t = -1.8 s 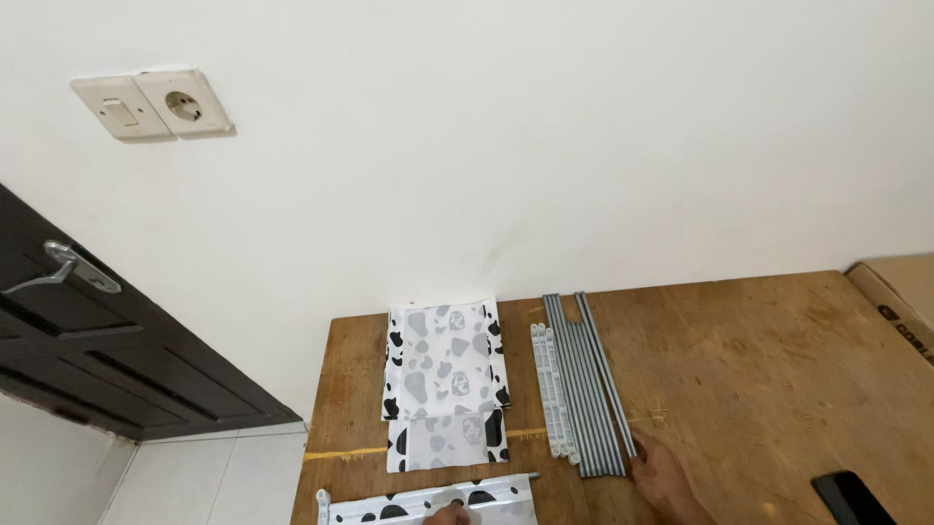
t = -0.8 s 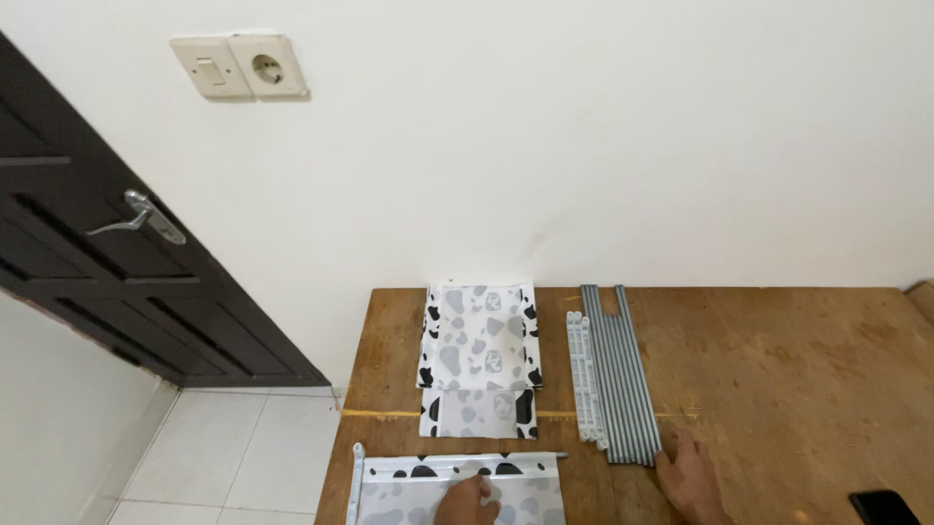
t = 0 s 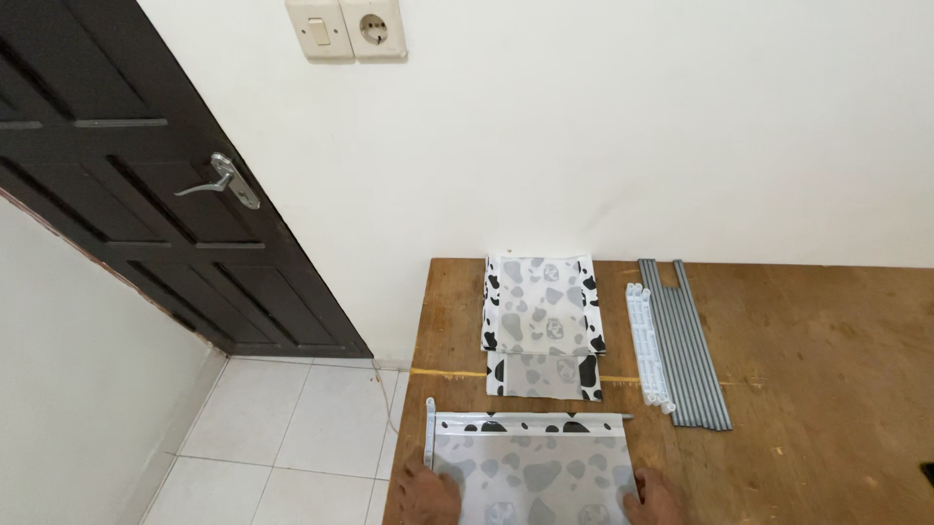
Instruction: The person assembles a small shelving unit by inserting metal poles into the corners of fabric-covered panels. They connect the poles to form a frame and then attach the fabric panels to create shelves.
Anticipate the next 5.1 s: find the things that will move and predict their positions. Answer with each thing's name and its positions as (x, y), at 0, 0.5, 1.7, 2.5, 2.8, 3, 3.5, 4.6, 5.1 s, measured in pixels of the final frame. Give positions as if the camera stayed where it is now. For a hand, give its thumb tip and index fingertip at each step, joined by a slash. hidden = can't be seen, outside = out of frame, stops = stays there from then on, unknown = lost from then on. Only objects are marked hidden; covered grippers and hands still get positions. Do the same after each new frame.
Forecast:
cow-print fabric panel: (533, 474) (530, 469) (532, 466) (537, 445) (535, 443) (537, 445) (536, 444) (579, 490) (598, 519)
white plastic connector bar: (429, 452) (424, 447) (393, 402) (444, 341) (437, 351) (430, 362) (424, 385) (440, 419) (451, 424)
gray metal rod: hidden hidden (472, 369) (558, 362) (555, 366) (552, 371) (547, 370) (557, 394) (573, 409)
gray metal rod: hidden hidden (410, 502) (435, 432) (435, 441) (436, 453) (445, 459) (465, 492) (468, 500)
left hand: (440, 473)/(413, 458) (429, 463)/(425, 454) (395, 408)/(394, 396) (452, 341)/(451, 328) (447, 351)/(445, 335) (440, 365)/(437, 351) (426, 403)/(416, 403) (442, 444)/(438, 443) (448, 449)/(440, 443)
right hand: (625, 491)/(638, 471) (629, 483)/(638, 472) (633, 448)/(658, 423) (569, 388)/(569, 390) (567, 388)/(568, 389) (562, 388)/(563, 389) (559, 392)/(560, 393) (567, 408)/(568, 403) (575, 420)/(575, 413)

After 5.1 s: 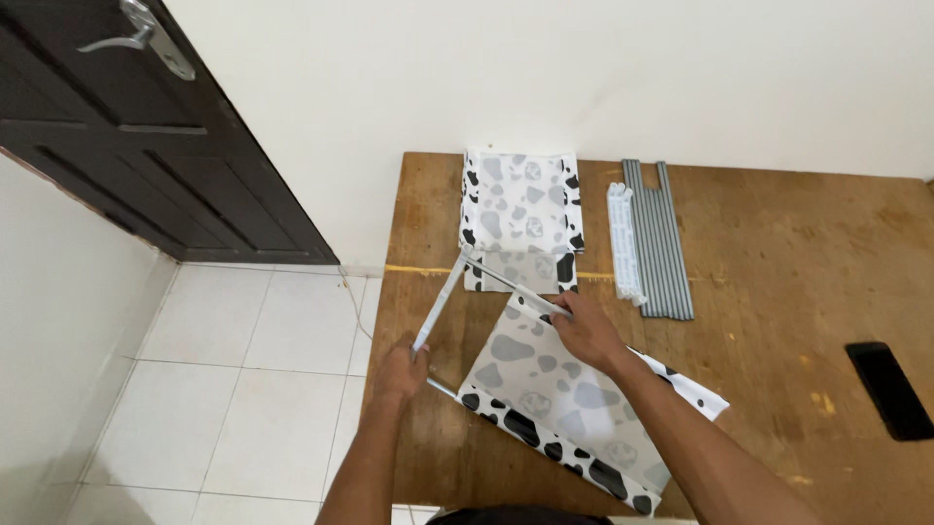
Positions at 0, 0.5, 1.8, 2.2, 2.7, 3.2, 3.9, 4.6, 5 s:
cow-print fabric panel: (574, 401) (570, 400) (531, 376) (550, 385) (547, 357) (503, 311) (430, 310) (387, 234) (324, 216)
white plastic connector bar: (432, 318) (430, 312) (529, 208) (546, 204) (583, 169) (659, 116) (681, 179) (646, 317) (655, 325)
gray metal rod: (552, 306) (553, 305) (594, 244) (622, 226) (663, 199) (651, 266) (575, 329) (491, 342) (501, 344)
gray metal rod: (447, 391) (443, 384) (447, 244) (480, 233) (483, 238) (516, 178) (515, 199) (535, 209) (551, 212)
left hand: (425, 347)/(417, 342) (422, 335)/(410, 341) (453, 255)/(465, 247) (486, 246)/(493, 234) (487, 269)/(492, 285) (422, 366)/(414, 363) (327, 347)/(328, 351) (383, 286)/(381, 275) (320, 274)/(313, 257)
right hand: (554, 315)/(554, 309) (551, 311)/(551, 309) (591, 257)/(613, 225) (544, 213)/(536, 194) (552, 175)/(547, 158) (640, 114)/(641, 93) (680, 188)/(682, 183) (645, 295)/(646, 298) (658, 303)/(658, 305)

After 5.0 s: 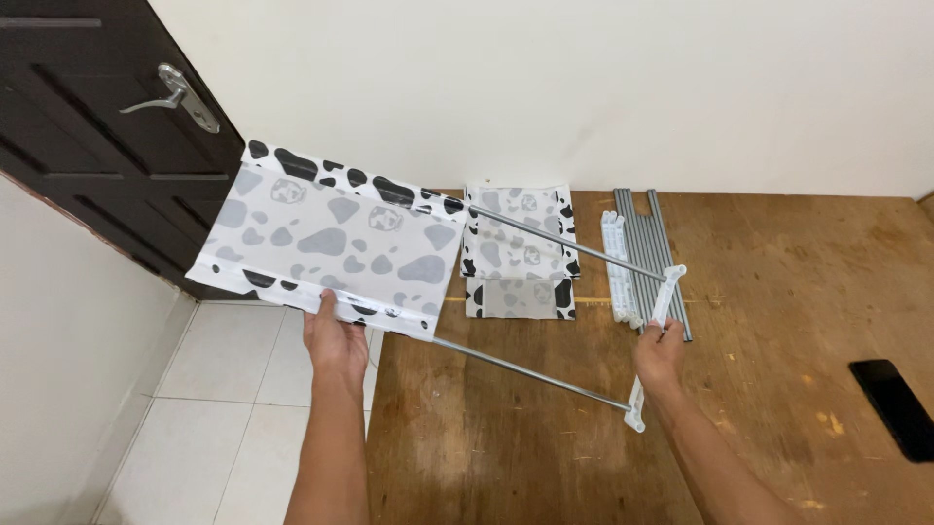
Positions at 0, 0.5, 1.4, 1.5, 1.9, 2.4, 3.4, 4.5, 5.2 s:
cow-print fabric panel: (333, 241) (367, 320) (554, 242) (554, 244) (547, 280) (546, 277) (526, 252) (518, 251) (518, 251)
white plastic connector bar: (654, 343) (674, 359) (634, 387) (637, 382) (636, 371) (634, 366) (627, 371) (615, 387) (629, 359)
gray metal rod: (504, 365) (546, 341) (682, 393) (672, 401) (645, 398) (624, 397) (608, 399) (503, 387) (484, 396)
gray metal rod: (547, 236) (616, 222) (668, 232) (668, 241) (645, 245) (629, 248) (613, 247) (555, 251) (531, 262)
left hand: (328, 294)/(322, 279) (342, 315)/(339, 303) (527, 231)/(528, 223) (514, 237)/(512, 229) (490, 291)/(477, 281) (504, 364)/(500, 361) (480, 322)/(473, 314) (535, 368)/(537, 366) (532, 379)/(551, 421)
right hand: (655, 321)/(656, 323) (673, 338)/(671, 342) (636, 364)/(623, 370) (641, 367)/(628, 372) (637, 364)/(626, 371) (636, 359)/(624, 361) (628, 367)/(617, 371) (616, 355)/(611, 367) (625, 342)/(628, 345)

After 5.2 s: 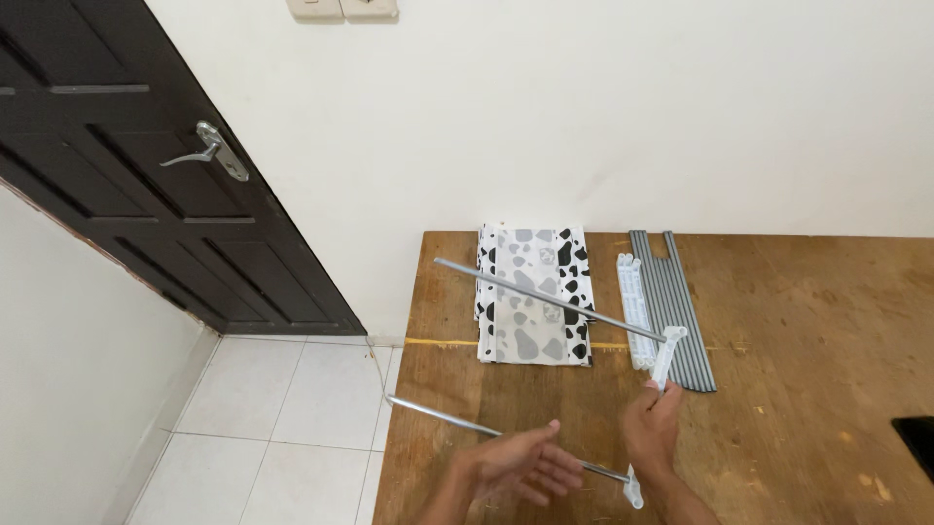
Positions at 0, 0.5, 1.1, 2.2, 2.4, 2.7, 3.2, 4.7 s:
white plastic connector bar: (654, 401) (614, 391) (609, 394) (622, 387) (620, 388) (606, 375) (592, 375) (561, 376)
gray metal rod: (504, 436) (486, 493) (503, 492) (495, 445) (491, 439) (480, 441) (464, 431) (531, 269)
gray metal rod: (550, 299) (474, 350) (460, 372) (502, 433) (501, 433) (495, 426) (482, 413) (523, 265)
left hand: (554, 421)/(574, 465) (597, 348)/(591, 323) (592, 354)/(587, 343) (620, 459)/(609, 453) (609, 459)/(607, 448) (604, 451)/(601, 442) (596, 433)/(584, 426) (542, 272)/(523, 291)
right hand: (649, 383)/(652, 386) (608, 391)/(611, 385) (603, 368)/(593, 377) (624, 311)/(611, 338) (623, 312)/(610, 336) (602, 325)/(589, 338) (588, 348)/(577, 359) (567, 426)/(564, 424)

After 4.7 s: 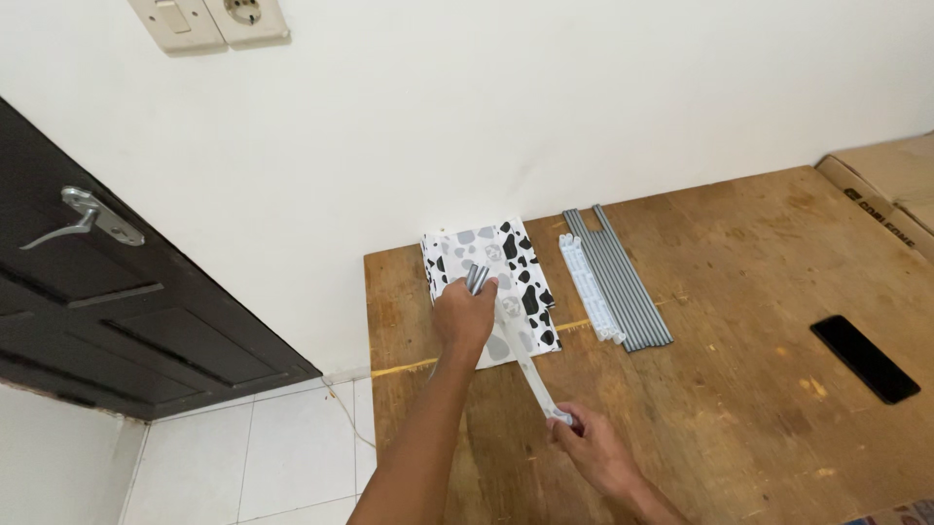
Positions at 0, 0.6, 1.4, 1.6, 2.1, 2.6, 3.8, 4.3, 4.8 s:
white plastic connector bar: (531, 372) (577, 319) (575, 289) stops
gray metal rod: (482, 277) (454, 416) (487, 369) (487, 370) (559, 275) (545, 330) (680, 257) (684, 256) (667, 251)
gray metal rod: (473, 276) (449, 417) (482, 371) (482, 372) (551, 275) (536, 326) (671, 260) (675, 260) (659, 255)
left hand: (493, 279)/(478, 300) (526, 329)/(513, 342) (542, 322)/(528, 334) (540, 322)/(526, 333) (551, 286)/(549, 305) (541, 298)/(539, 304) (653, 339)/(637, 335) (599, 393)/(570, 365) (592, 405)/(569, 371)
right hand: (550, 421)/(546, 419) (593, 372)/(602, 372) (588, 336)/(603, 356) (590, 335)/(604, 351) (517, 397)/(513, 405) (525, 369)/(512, 385) (686, 355)/(679, 366) (689, 331)/(685, 344) (675, 329)/(675, 331)

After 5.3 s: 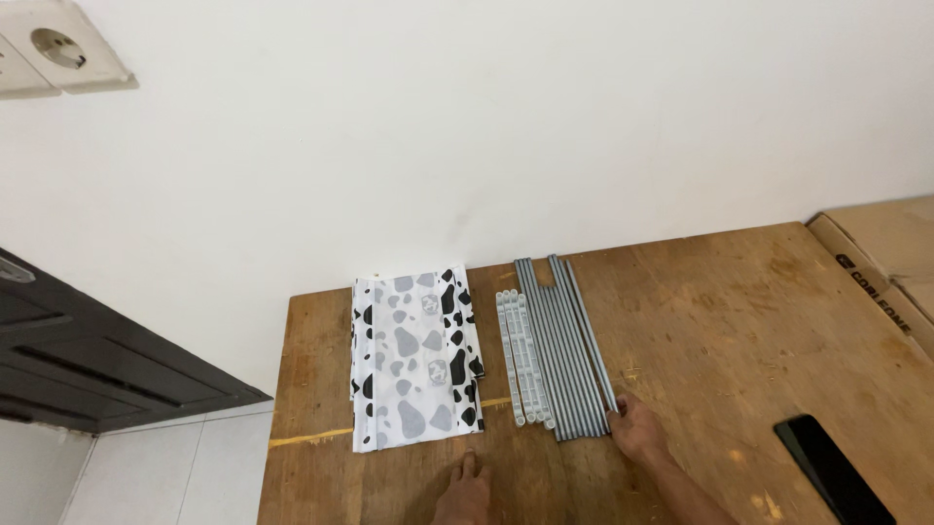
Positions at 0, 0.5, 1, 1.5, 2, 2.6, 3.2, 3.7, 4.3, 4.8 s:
left hand: (501, 513)/(488, 466) (501, 518)/(485, 467) (498, 520)/(486, 468) (495, 515)/(488, 465) (491, 510)/(492, 461) (461, 487)/(443, 461) outside outside outside outside
right hand: (612, 413)/(616, 407) (618, 411)/(621, 399) (617, 424)/(624, 389) (616, 423)/(617, 391) (616, 418)/(620, 392) (555, 414)/(561, 378) (392, 481)/(382, 438) outside outside outside

